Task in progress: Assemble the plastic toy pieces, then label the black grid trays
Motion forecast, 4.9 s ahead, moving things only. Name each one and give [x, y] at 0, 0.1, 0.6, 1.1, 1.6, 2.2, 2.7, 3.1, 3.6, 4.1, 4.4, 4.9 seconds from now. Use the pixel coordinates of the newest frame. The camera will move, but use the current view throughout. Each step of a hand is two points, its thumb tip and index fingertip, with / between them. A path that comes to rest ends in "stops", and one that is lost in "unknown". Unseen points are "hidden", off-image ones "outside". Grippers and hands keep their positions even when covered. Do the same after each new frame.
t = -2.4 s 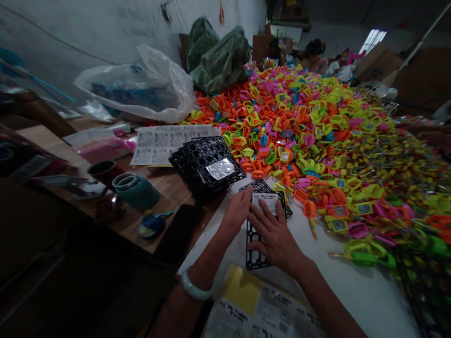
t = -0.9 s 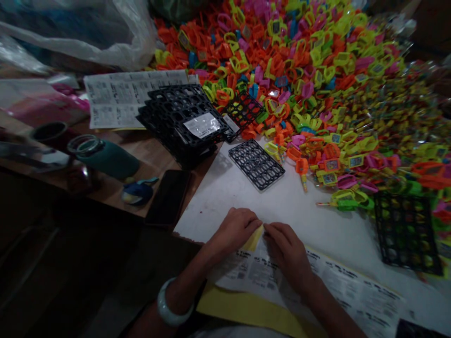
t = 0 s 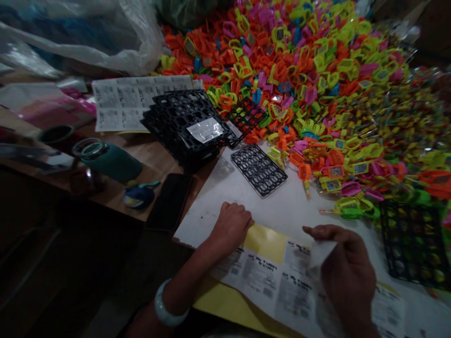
black grid tray: [259, 170] [259, 170] [259, 170] [259, 170] [259, 170] [274, 127] [241, 122] stops
yellow-backed label sheet: [292, 280] [293, 278] [280, 255] [280, 255] [280, 255] [280, 255] [284, 270] [299, 269] [296, 271] [296, 273] stops
white printed label: [321, 255] [331, 222] [268, 172] [266, 173] [265, 177] [275, 146] [236, 133] stops
white printed label: [298, 257] [298, 257] [298, 257] [298, 257] [298, 257] [298, 257] [298, 257] [298, 257] [299, 259] [300, 260] [302, 261] [304, 265]
left hand: [253, 221]/[248, 226] [253, 221]/[247, 226] [259, 203]/[259, 197] [275, 202]/[271, 179] [271, 206]/[272, 184] [259, 196]/[256, 183] [279, 236]/[275, 238] [285, 234]/[285, 239] [284, 233]/[282, 240] [290, 236]/[284, 245] [293, 239]/[287, 248] [295, 242]/[287, 251]
right hand: [329, 241]/[329, 240] [334, 214]/[334, 211] [279, 177]/[280, 170] [279, 177]/[279, 173] [272, 186]/[271, 177] [285, 140]/[288, 139] [286, 227]/[281, 222] [297, 249]/[292, 239] [295, 254]/[287, 240] [297, 252]/[294, 242] [301, 253]/[294, 245] [305, 253]/[297, 252]

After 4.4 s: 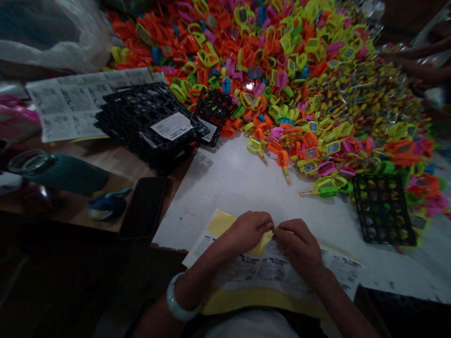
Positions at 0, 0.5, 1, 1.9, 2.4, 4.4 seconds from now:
black grid tray: [383, 209] [383, 209] [383, 209] [383, 209] [383, 209] [299, 135]
yellow-backed label sheet: [269, 258] [271, 261] [272, 261] [260, 239] [270, 227] [270, 227]
white printed label: [279, 246] [281, 249] [281, 249] [346, 237] [391, 183] [293, 104]
left hand: [273, 226]/[268, 236] [275, 229]/[268, 239] [274, 226]/[270, 237] [249, 208]/[253, 214] [274, 203]/[278, 198] [280, 124]/[284, 130]
right hand: [282, 239]/[273, 233] [284, 238]/[276, 238] [284, 240]/[275, 239] [368, 223]/[366, 223] [412, 186]/[410, 185] [324, 165]/[317, 158]

